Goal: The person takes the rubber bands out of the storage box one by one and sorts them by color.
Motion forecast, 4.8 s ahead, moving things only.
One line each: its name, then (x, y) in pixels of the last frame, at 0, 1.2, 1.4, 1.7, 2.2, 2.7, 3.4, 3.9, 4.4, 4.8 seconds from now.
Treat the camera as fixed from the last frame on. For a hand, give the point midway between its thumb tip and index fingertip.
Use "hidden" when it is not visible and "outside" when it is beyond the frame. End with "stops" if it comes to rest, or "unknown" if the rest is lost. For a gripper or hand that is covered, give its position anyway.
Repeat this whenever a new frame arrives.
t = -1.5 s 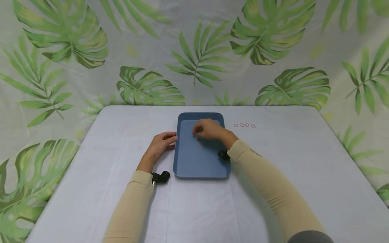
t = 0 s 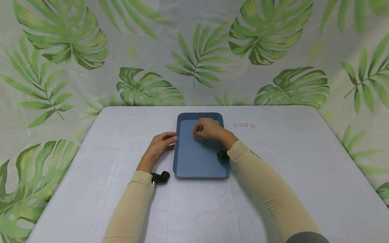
red rubber band: (195, 137) (217, 127) (227, 127) (241, 125) (256, 125) (260, 125) (261, 124) (259, 125) stops
right hand: (197, 134) (219, 128) (229, 126) (242, 124) (257, 124) (261, 124) (263, 123) (260, 124) stops

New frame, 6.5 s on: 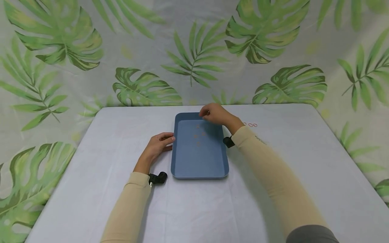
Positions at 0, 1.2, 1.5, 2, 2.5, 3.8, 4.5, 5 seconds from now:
orange rubber band: (199, 127) (199, 127) (199, 126) (198, 125) (211, 119) (240, 130) (235, 133) (236, 133)
right hand: (204, 117) (200, 125) (200, 125) (200, 125) (214, 119) (243, 131) (238, 132) (237, 132)

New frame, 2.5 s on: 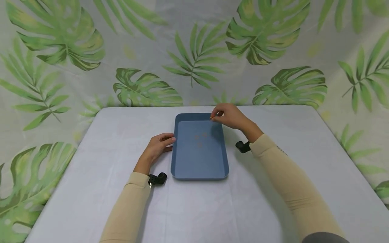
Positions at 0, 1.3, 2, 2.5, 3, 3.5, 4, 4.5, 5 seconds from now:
orange rubber band: (211, 120) (240, 131) (235, 134) stops
right hand: (214, 120) (243, 131) (238, 132) (238, 133) (238, 129) (220, 125) (206, 125) (206, 132) (206, 133)

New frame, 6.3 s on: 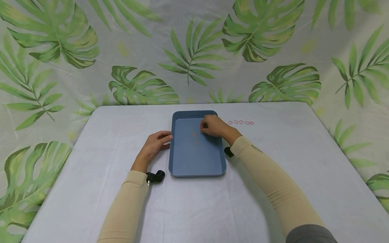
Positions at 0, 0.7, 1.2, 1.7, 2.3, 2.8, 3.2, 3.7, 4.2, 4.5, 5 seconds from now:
orange rubber band: (202, 132) (210, 124) (234, 128) (242, 127) (247, 130) (245, 131) (239, 131) stops
right hand: (204, 131) (211, 124) (234, 127) (243, 126) (248, 130) (247, 130) (242, 130) (241, 130) (236, 127) (225, 125) (204, 133)

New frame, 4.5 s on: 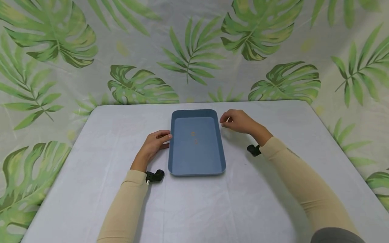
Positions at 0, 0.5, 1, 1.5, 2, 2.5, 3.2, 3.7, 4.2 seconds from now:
orange rubber band: (196, 142) (196, 142) (196, 142) (197, 141) (198, 138) (209, 132) (237, 125) (246, 128) (245, 127)
right hand: (224, 124) (203, 132) (198, 139) (198, 141) (200, 138) (211, 133) (238, 125) (247, 127) (246, 127)

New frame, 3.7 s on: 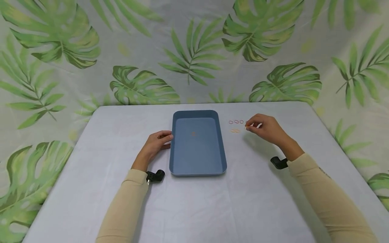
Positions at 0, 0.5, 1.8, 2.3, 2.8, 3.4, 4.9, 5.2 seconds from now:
right hand: (248, 127) (247, 127) (245, 129) (246, 126) (227, 118) (195, 122) (196, 133) (196, 133)

